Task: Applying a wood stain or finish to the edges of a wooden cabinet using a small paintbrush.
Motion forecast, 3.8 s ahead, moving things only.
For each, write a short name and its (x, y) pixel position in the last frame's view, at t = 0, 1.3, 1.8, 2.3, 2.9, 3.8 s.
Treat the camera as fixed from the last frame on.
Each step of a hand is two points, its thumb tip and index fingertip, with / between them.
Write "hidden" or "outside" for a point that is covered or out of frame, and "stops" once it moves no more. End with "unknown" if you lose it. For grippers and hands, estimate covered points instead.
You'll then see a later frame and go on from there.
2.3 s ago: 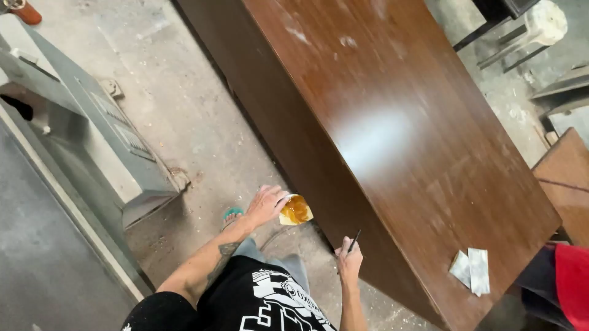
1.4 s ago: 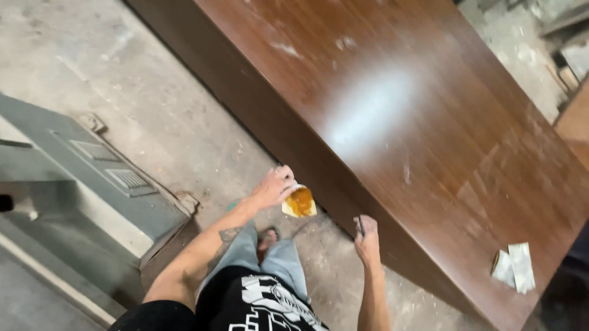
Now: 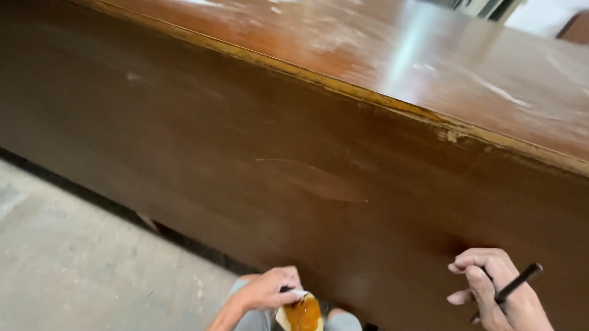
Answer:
black-handled paintbrush: (504, 293) outside outside outside outside outside
folded paper cup of amber stain: (300, 313) (314, 297) (318, 297) (317, 293) (299, 310) (295, 310)
left hand: (301, 295)/(297, 297) (297, 278)/(295, 282) (300, 283)/(299, 280) (296, 281)/(294, 278) (285, 299)/(285, 299) (280, 302)/(282, 302)
right hand: (474, 266)/(456, 270) outside outside/(364, 330) (357, 326)/outside outside/(453, 328) (485, 302)/(493, 295)

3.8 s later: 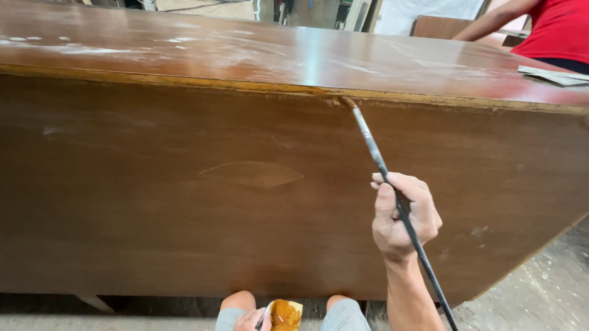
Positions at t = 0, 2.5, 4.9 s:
black-handled paintbrush: (400, 208) (343, 207) (404, 219)
right hand: (387, 184)/(391, 178) (323, 182)/(330, 181) (395, 193)/(397, 198)

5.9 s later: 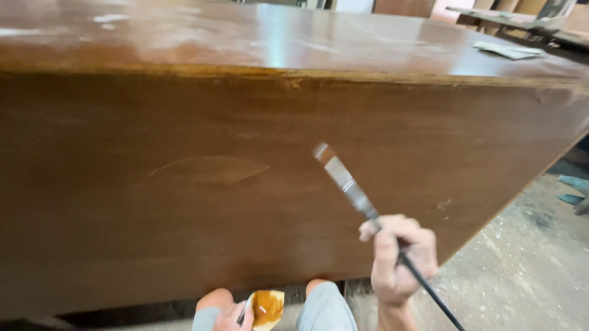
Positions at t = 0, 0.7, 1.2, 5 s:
black-handled paintbrush: (387, 235) (378, 271) (361, 255) (394, 197)
folded paper cup of amber stain: (266, 309) (276, 260) (276, 225) hidden
left hand: (249, 308)/(250, 306) (257, 257)/(255, 258) (255, 222)/(254, 220) unknown
right hand: (386, 230)/(381, 236) (333, 262)/(332, 260) (315, 242)/(312, 241) (389, 173)/(380, 162)

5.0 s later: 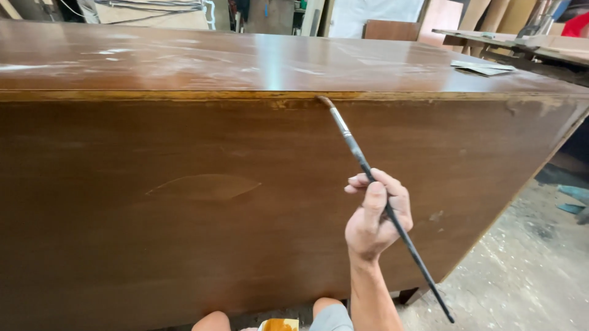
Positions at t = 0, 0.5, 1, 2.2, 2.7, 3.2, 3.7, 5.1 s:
black-handled paintbrush: (387, 206) (385, 217) (408, 244) (399, 282) (475, 229) (453, 203) (475, 193) (413, 203)
folded paper cup of amber stain: hidden hidden hidden (313, 280) (308, 292) (304, 297) (303, 299) (301, 306)
right hand: (380, 182)/(371, 172) (374, 198)/(369, 190) (401, 232)/(395, 227) (353, 275)/(349, 278) (458, 211)/(456, 205) (435, 178)/(434, 178) (461, 168)/(460, 169) (403, 180)/(396, 171)

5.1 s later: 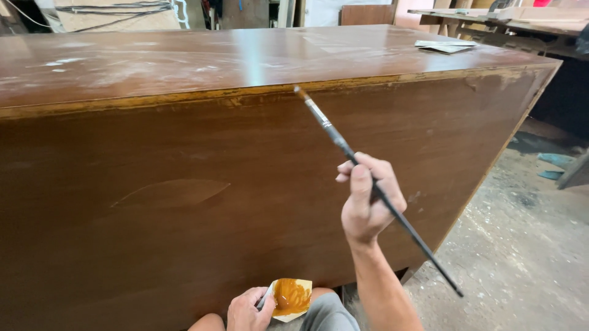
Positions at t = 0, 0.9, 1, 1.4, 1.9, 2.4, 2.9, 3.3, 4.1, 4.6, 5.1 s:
black-handled paintbrush: (375, 188) (443, 185) (450, 188) (436, 184) (442, 197) (417, 196) (401, 198) (345, 210) (261, 223) (344, 241) (338, 259)
folded paper cup of amber stain: (290, 299) (298, 302) (298, 302) (297, 302) (299, 303) (297, 303) (296, 304) (295, 306) (285, 311) (285, 301) (279, 300)
left hand: (270, 298)/(274, 299) (277, 300)/(281, 298) (278, 300)/(282, 298) (278, 300)/(281, 298) (280, 301)/(284, 298) (278, 302)/(282, 300) (277, 303)/(281, 300) (274, 305)/(279, 305) (266, 311)/(267, 316) (262, 308)/(251, 319) (256, 303)/(250, 315)
right hand: (363, 166)/(357, 158) (432, 157)/(429, 150) (438, 160)/(436, 153) (423, 161)/(419, 153) (436, 171)/(435, 164) (411, 173)/(413, 161) (396, 171)/(398, 159) (335, 183)/(336, 169) (247, 200)/(249, 184) (344, 239)/(343, 237) (341, 258)/(341, 262)

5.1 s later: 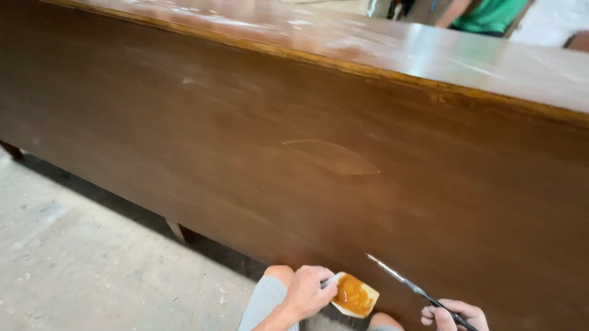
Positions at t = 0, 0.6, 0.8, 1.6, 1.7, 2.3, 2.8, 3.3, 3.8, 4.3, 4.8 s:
black-handled paintbrush: (433, 302) outside outside outside outside outside outside outside outside outside outside
folded paper cup of amber stain: (353, 295) (377, 299) (382, 298) (394, 317) (395, 316) (392, 314) outside (481, 326) (488, 322) (515, 330) (516, 327)
left hand: (332, 283)/(323, 288) (356, 284)/(356, 282) (359, 281)/(361, 277) (376, 287)/(365, 291) (380, 287)/(369, 290) (381, 285)/(379, 287) (449, 310)/(449, 315) (474, 298)/(473, 294) (481, 298)/(473, 297) (499, 306)/(492, 311) (493, 304)/(483, 314)
right hand: (438, 303)/(434, 307) outside (432, 329)/outside outside outside outside outside outside outside outside outside

